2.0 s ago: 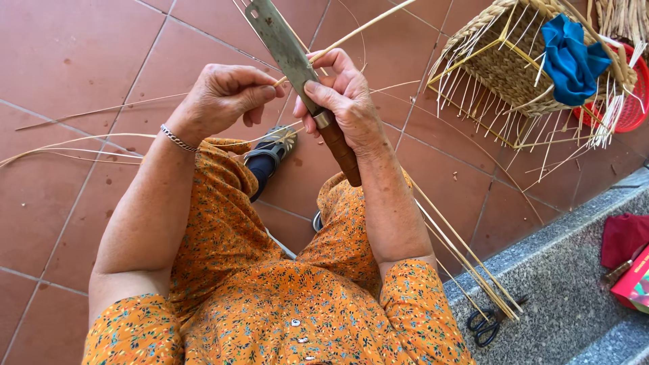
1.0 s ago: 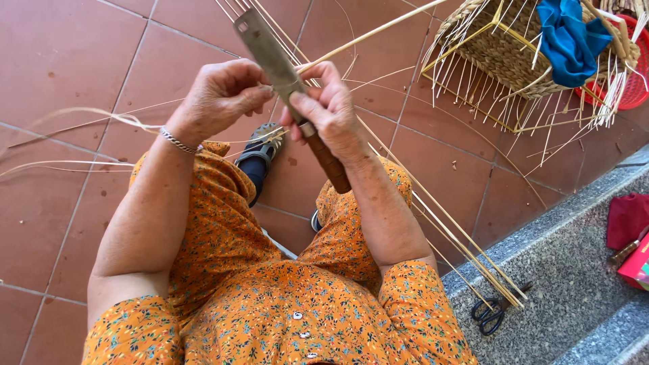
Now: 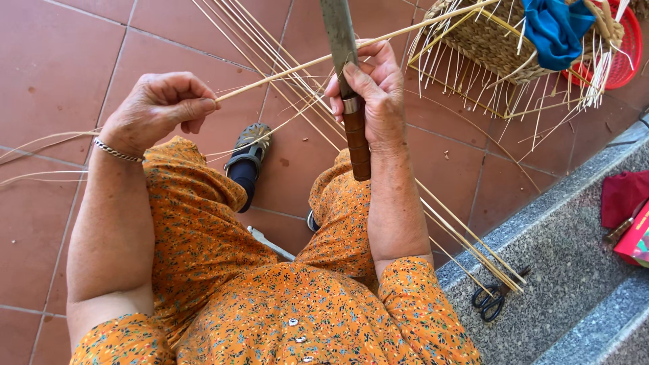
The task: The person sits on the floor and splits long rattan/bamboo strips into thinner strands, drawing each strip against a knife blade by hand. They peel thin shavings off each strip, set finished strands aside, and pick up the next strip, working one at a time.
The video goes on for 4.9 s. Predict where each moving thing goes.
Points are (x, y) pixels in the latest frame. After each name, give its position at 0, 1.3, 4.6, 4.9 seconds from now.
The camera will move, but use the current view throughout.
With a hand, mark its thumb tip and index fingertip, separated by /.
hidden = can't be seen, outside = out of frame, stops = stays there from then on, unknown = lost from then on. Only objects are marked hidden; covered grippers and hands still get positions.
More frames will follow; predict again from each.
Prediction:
large knife with wooden handle: (348, 86) (417, 84) (379, 105) (338, 113)
long thin rattan strip: (294, 70) (278, 49) hidden hidden
left hand: (214, 106)/(215, 106) (169, 69)/(166, 61) unknown
right hand: (349, 63)/(353, 52) (442, 56)/(440, 48) (380, 76)/(381, 51) (338, 98)/(320, 63)

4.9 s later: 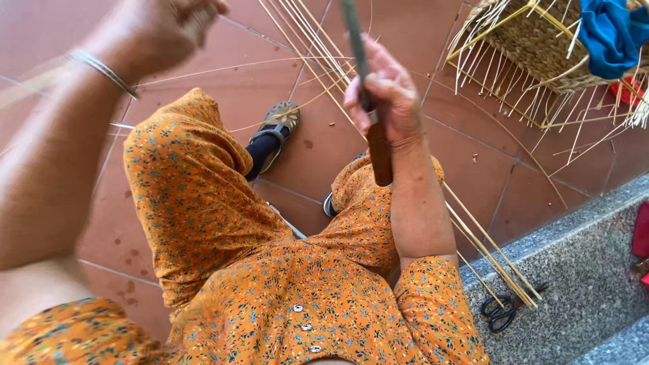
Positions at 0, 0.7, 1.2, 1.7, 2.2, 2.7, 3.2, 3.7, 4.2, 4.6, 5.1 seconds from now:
large knife with wooden handle: (369, 96) (326, 79) (344, 66) (326, 69) (369, 63) (368, 59) (332, 63) (362, 62) (385, 66) (388, 67) (376, 71)
long thin rattan strip: hidden (270, 57) (293, 46) (297, 52) (295, 41) (307, 26) (305, 43) (295, 42) (292, 41) (288, 43) (290, 54)
left hand: (209, 3)/outside (229, 81)/(244, 82) (269, 65)/(272, 66) (281, 62)/(282, 61) (252, 54)/(249, 51) (280, 50)/(271, 21) (298, 47)/(298, 51) (257, 53)/(256, 59) (220, 57)/(219, 60) (210, 60)/(208, 60) (223, 68)/(226, 54)
right hand: (372, 77)/(354, 36) (324, 56)/(319, 25) (343, 43)/(345, 11) (325, 56)/(328, 33) (373, 38)/(382, 19) (372, 33)/(382, 14) (332, 51)/(334, 32) (363, 38)/(368, 22) (388, 34)/(393, 23) (391, 36)/(397, 25) (377, 41)/(382, 32)

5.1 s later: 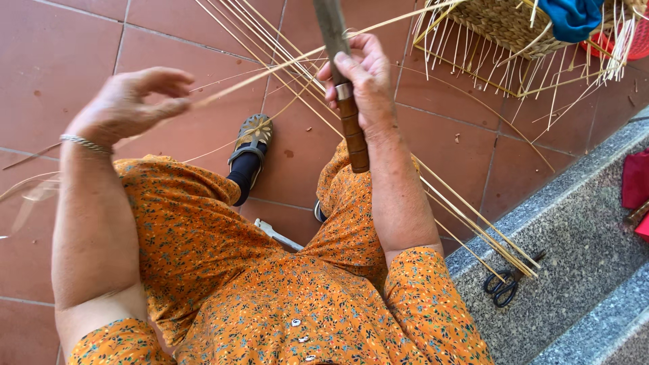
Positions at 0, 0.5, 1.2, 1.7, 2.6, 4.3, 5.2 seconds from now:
large knife with wooden handle: (343, 81) (310, 95) (335, 91) (324, 97) (362, 91) (382, 33) (304, 2)
left hand: (188, 103)/(189, 87) (244, 82)/(238, 87) (212, 93)/(206, 94) (227, 94)/(229, 89) (187, 102)/(184, 102) unknown
right hand: (339, 52)/(343, 42) (303, 68)/(307, 58) (331, 54)/(333, 49) (318, 66)/(322, 57) (359, 52)/(362, 47) outside outside

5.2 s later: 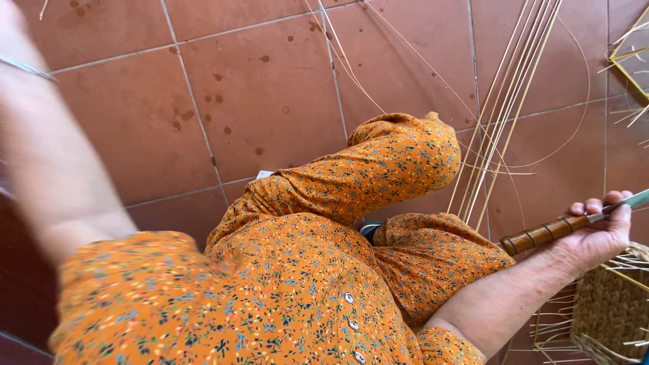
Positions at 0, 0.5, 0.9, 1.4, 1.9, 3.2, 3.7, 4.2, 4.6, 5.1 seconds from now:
large knife with wooden handle: (588, 218) (582, 216) (567, 220) (558, 268) (519, 267) (491, 224) (495, 235) (503, 246) (480, 211) (487, 227)
long thin rattan strip: hidden (69, 129) (436, 155) stops
long thin rattan strip: (347, 66) (347, 66) (347, 66) (347, 66) (473, 105) (526, 225) (525, 221) (524, 214) (517, 206) (520, 212)
right hand: (644, 192)/(642, 183) (621, 192)/(617, 186) (604, 195)/(602, 188) (586, 259)/(594, 247) (545, 261)/(556, 247) (511, 220)/(518, 215) (522, 226)/(530, 224) (535, 239)/(542, 237) (503, 205)/(512, 204) (514, 216)/(523, 212)

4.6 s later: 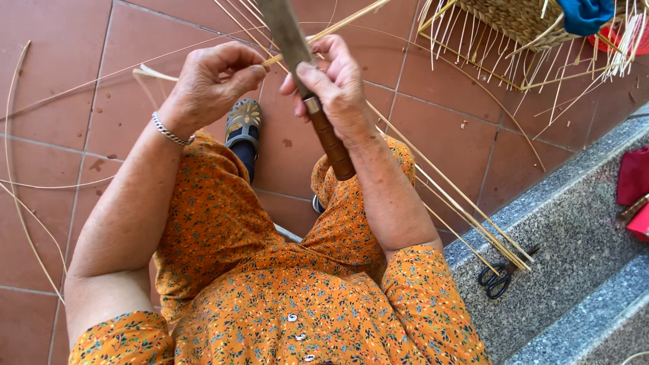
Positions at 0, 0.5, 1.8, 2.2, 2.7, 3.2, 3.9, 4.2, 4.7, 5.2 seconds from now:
large knife with wooden handle: (306, 89) (327, 90) (308, 92) (324, 89) (352, 84) (299, 95) (345, 87) (359, 84) (356, 84) (288, 102)
long thin rattan strip: (274, 60) (279, 60) (280, 64) (282, 64) (275, 66) (273, 65) (274, 67) (268, 71) (247, 56) (233, 56)
left hand: (261, 73)/(262, 67) (255, 79)/(250, 76) (273, 67)/(274, 71) (262, 77)/(266, 80) (238, 86)/(241, 88) (268, 73)/(266, 69) (249, 84)/(251, 88) (239, 87)/(241, 90) (225, 72)/(226, 76) (243, 68)/(239, 64)
right hand: (305, 62)/(313, 49) (321, 56)/(326, 41) (302, 65)/(311, 49) (321, 55)/(329, 37) (351, 41)/(358, 28) (297, 71)/(305, 54) (341, 49)/(349, 35) (361, 46)/(372, 32) (361, 46)/(359, 27) (286, 88)/(274, 48)

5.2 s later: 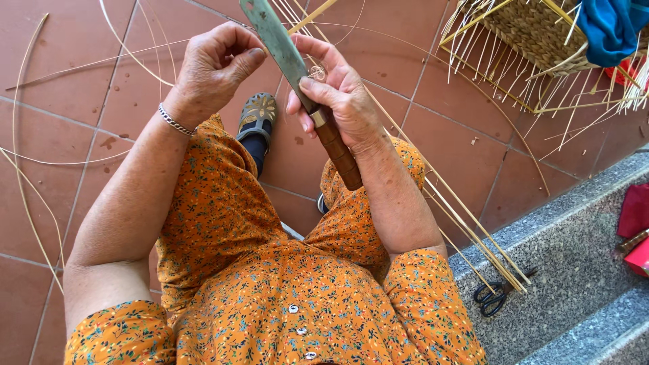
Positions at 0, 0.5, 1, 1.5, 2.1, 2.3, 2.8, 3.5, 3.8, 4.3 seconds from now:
large knife with wooden handle: (304, 93) (398, 71) (310, 93) (398, 77) (307, 95) (319, 95) (341, 93) (336, 89) (337, 91) (352, 86)
long thin rattan strip: (253, 43) (256, 45) (275, 63) (252, 58) (277, 75) (289, 72) (294, 70) (282, 53) (289, 64) (298, 65)
left hand: (262, 55)/(259, 51) (250, 52)/(247, 54) (267, 67)/(264, 69) (239, 67)/(237, 68) (275, 83)/(273, 74) (284, 77)/(285, 70) (285, 78)/(287, 73) (274, 61)/(274, 58) (280, 73)/(280, 69) (290, 73)/(290, 68)
right hand: (304, 79)/(296, 38) (411, 29)/outside (310, 71)/(308, 45) (406, 31)/(409, 12) (308, 78)/(308, 56) (315, 71)/(315, 55) (339, 58)/(343, 47) (339, 63)/(337, 34) (336, 57)/(342, 48) (352, 50)/(354, 40)

